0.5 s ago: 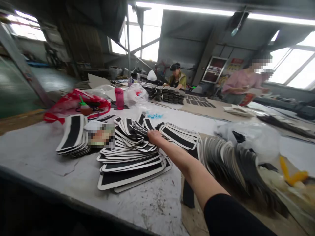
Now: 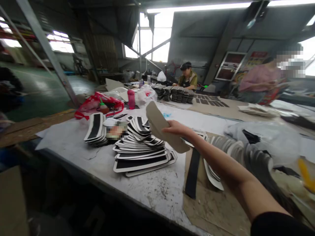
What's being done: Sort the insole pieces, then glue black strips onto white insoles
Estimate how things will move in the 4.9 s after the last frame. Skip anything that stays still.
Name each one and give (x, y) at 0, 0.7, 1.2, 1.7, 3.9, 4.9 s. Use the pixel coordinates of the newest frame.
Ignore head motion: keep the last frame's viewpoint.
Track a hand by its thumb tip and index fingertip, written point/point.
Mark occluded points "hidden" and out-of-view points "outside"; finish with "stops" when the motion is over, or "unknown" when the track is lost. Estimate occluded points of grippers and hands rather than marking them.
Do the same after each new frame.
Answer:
tan-backed insole piece: (166, 128) (158, 166) hidden hidden hidden hidden
right hand: (161, 131)/(160, 128) (164, 174)/(160, 161) outside unknown

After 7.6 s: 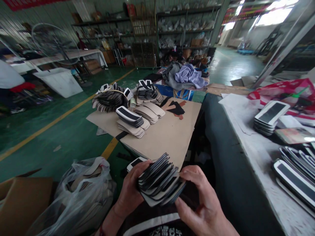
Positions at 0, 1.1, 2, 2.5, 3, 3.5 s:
right hand: (181, 195)/(179, 179) (173, 195)/(172, 172) (174, 191)/(172, 180) (169, 205)/(169, 189) (173, 205)/(176, 163) (168, 200)/(173, 169)

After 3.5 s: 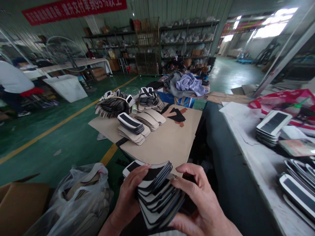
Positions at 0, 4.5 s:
stack of white insoles with black strips and tan backs: (157, 193) (208, 192)
left hand: (144, 184)/(150, 172) (208, 203)/(207, 199)
right hand: (165, 217)/(171, 184) outside

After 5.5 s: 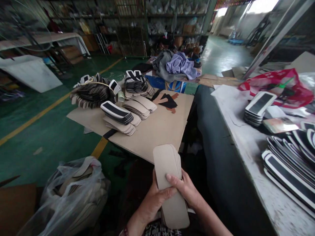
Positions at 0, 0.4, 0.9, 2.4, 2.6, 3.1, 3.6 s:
stack of white insoles with black strips and tan backs: (170, 185) (170, 197) (170, 208) (132, 187) (138, 170) (144, 105) (125, 102)
left hand: (174, 189)/(163, 165) (160, 179)/(161, 158) (153, 192)/(152, 187) (133, 175)/(137, 176) (137, 166)/(142, 160) (127, 112)/(124, 114) (111, 117)/(109, 120)
right hand: (168, 175)/(166, 168) (163, 197)/(163, 186) (196, 193)/(189, 197) outside/(133, 223) (152, 181)/(155, 154) (145, 103)/(146, 106) (125, 102)/(127, 104)

